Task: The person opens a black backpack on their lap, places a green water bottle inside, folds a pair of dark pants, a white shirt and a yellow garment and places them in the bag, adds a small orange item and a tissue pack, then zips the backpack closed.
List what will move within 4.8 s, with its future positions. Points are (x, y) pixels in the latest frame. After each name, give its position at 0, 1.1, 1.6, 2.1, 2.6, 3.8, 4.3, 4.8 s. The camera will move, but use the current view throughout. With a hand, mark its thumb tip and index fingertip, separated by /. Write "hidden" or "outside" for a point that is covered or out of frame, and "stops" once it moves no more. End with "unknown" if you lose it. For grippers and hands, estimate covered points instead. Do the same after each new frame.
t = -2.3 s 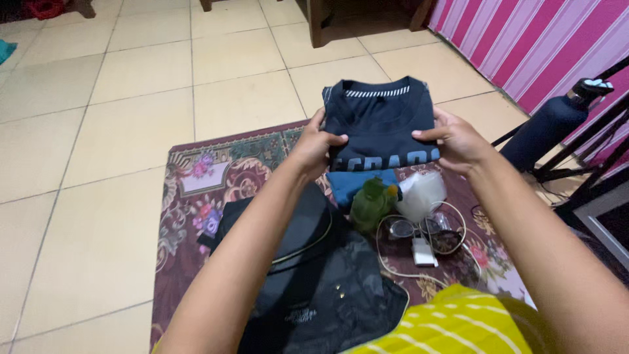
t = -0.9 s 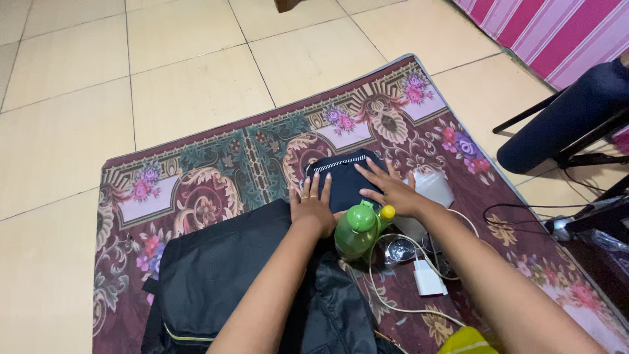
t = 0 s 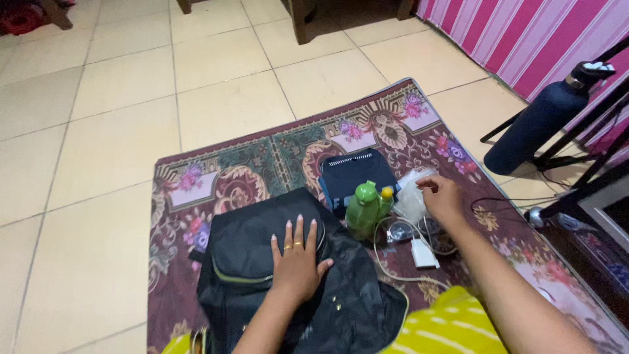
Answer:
black backpack: (293, 275) (292, 295) (294, 281) (293, 270) (295, 270) (272, 286) (256, 262) (256, 262)
white tank top with a colorful print: hidden hidden hidden hidden hidden outside (321, 337) outside
left hand: (332, 260)/(311, 221) (254, 304)/(252, 286) (221, 275)/(233, 270) (223, 297)/(231, 285) (205, 274)/(218, 255) outside (286, 347)/(275, 308) outside
right hand: (426, 188)/(419, 182) outside (301, 353)/(328, 349) (288, 277)/(286, 258) (288, 284)/(277, 255) (346, 325)/(347, 314) (366, 234)/(359, 227) outside

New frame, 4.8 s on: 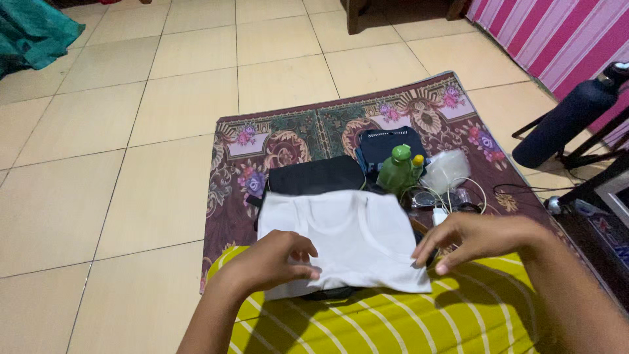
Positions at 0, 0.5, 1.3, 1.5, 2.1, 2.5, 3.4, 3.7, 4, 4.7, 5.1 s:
white tank top with a colorful print: (342, 241) (340, 245) (341, 257) (343, 256) (356, 235) (354, 136) (352, 120) (349, 33) (353, 115) (333, 207) (326, 186)
left hand: (314, 276)/(312, 256) (300, 222)/(285, 213) (279, 206)/(272, 198) (288, 210)/(288, 196) (323, 191)/(318, 187) (238, 59)/(228, 62) (216, 40)/(218, 52) (189, 5)/outside (227, 166)/(218, 151) (262, 217)/(261, 217) (283, 199)/(261, 188)
right hand: (436, 269)/(417, 262) (376, 212)/(374, 213) (388, 198)/(385, 194) (373, 211)/(369, 197) (406, 162)/(410, 169) (463, 80)/(484, 42) (483, 39)/outside (464, 18)/outside (472, 141)/(470, 122) (410, 213)/(406, 208) (375, 193)/(388, 173)

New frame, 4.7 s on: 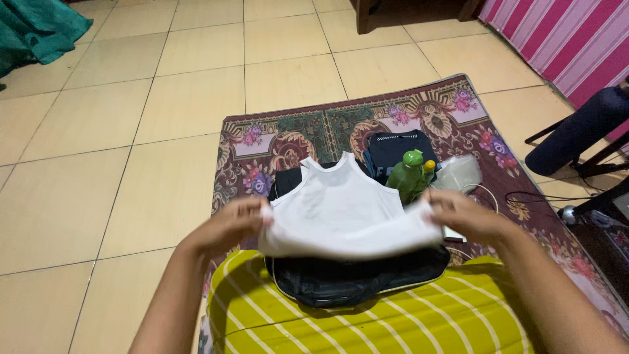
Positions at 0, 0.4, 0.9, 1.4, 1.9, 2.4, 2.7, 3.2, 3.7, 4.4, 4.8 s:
white tank top with a colorful print: (344, 211) (336, 187) (335, 184) (365, 203) (377, 233) (384, 200) (375, 152) (362, 229) (378, 231) (423, 229) (429, 232)
left hand: (271, 220)/(269, 220) (291, 199)/(268, 187) (272, 210)/(279, 196) (279, 144)/(276, 153) (400, 186)/(397, 195) (337, 181)/(341, 167) (322, 170)/(328, 152) (326, 268)/(331, 255) (368, 210)/(363, 205) (341, 229)/(349, 241) (367, 252)/(362, 222)
right hand: (425, 220)/(420, 214) (386, 197)/(400, 176) (403, 206)/(398, 196) (449, 140)/(449, 143) (392, 207)/(393, 186) (448, 168)/(435, 152) (427, 169)/(415, 154) (404, 264)/(398, 256) (393, 234)/(390, 191) (483, 155)/(492, 148) (429, 183)/(433, 174)

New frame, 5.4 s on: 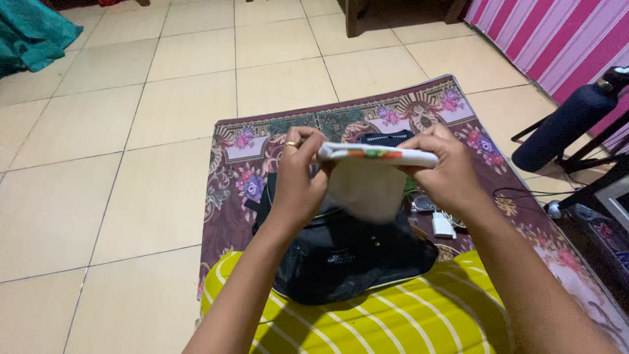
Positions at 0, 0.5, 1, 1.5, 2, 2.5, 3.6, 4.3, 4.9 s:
black backpack: (339, 246) (339, 246) (339, 246) (339, 246) (339, 246) (339, 246) (339, 246) (382, 167) (339, 253)
white tank top with a colorful print: (371, 177) (349, 224) (344, 220) (345, 221) (369, 177) (404, 125) (402, 145) (391, 144) (391, 144)
left hand: (329, 163)/(326, 148) (320, 236)/(318, 226) (314, 207)/(307, 212) (335, 224)/(333, 219) (353, 184)/(363, 170) (387, 121)/(386, 115) (386, 153)/(387, 134) (369, 209)/(360, 182) (374, 275)/(357, 248)
right hand: (396, 169)/(395, 154) (380, 243)/(375, 233) (364, 206)/(375, 203) (356, 223)/(378, 211) (391, 176)/(382, 170) (427, 124)/(424, 114) (423, 156)/(414, 138) (439, 177)/(441, 164) (402, 235)/(404, 225)

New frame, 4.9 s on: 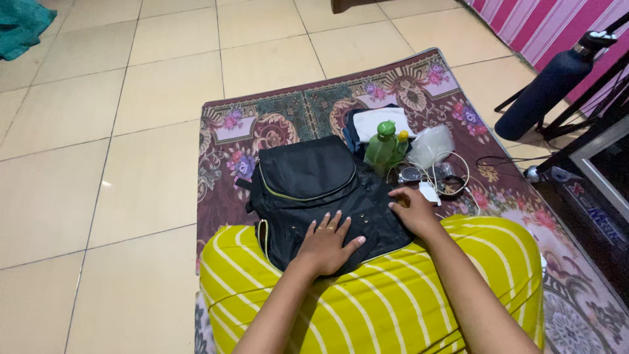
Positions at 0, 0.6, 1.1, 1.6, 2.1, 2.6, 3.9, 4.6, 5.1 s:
black backpack: (322, 205) (320, 193) (327, 196) (331, 191) (320, 185) (325, 188) (289, 177) stops
mustard yellow shorts: hidden hidden hidden hidden hidden hidden (353, 266) (353, 201) (377, 130)
left hand: (362, 240)/(347, 218) (337, 248)/(327, 235) (300, 180)/(307, 177) (290, 146)/(306, 132) (349, 235)/(350, 224) (314, 203)/(316, 195) (319, 291)/(338, 253) (324, 172)/(324, 179) (316, 151)/(321, 141)
right hand: (390, 205)/(392, 195) (411, 201)/(409, 195) (344, 256)/(342, 228) (340, 232)/(348, 231) (320, 159)/(320, 155) (332, 172)/(328, 165) (387, 268)/(363, 252) (392, 171)/(384, 164) (435, 59)/(430, 49)

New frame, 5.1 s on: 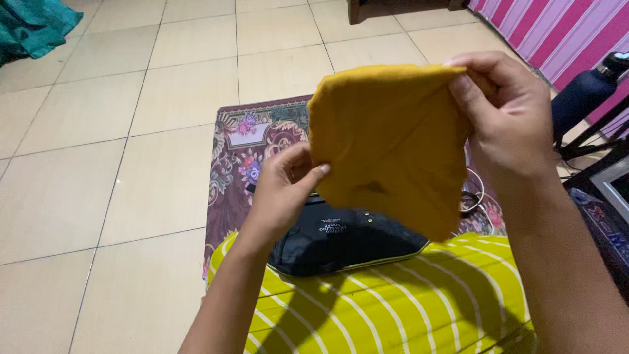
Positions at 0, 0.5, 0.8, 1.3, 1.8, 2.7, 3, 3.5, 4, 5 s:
mustard yellow shorts: (391, 148) (354, 241) (356, 245) (367, 234) (425, 117) (395, 140) (395, 130) (389, 154) (397, 144) (353, 109)
left hand: (329, 165)/(334, 155) (332, 233)/(329, 223) (346, 260)/(340, 243) (361, 213)/(346, 210) (339, 92)/(325, 109) (305, 45)/(280, 43) (319, 32)/(289, 41) (422, 49)/(413, 0) (432, 48)/(418, 17) outside
right hand: (454, 82)/(449, 71) (380, 225)/(376, 220) (370, 254)/(370, 247) (373, 236)/(377, 225) outside/(518, 16) (502, 38)/(510, 35) (506, 23)/(510, 28) (412, 79)/(422, 27) (436, 82)/(470, 42) (369, 214)/(365, 190)

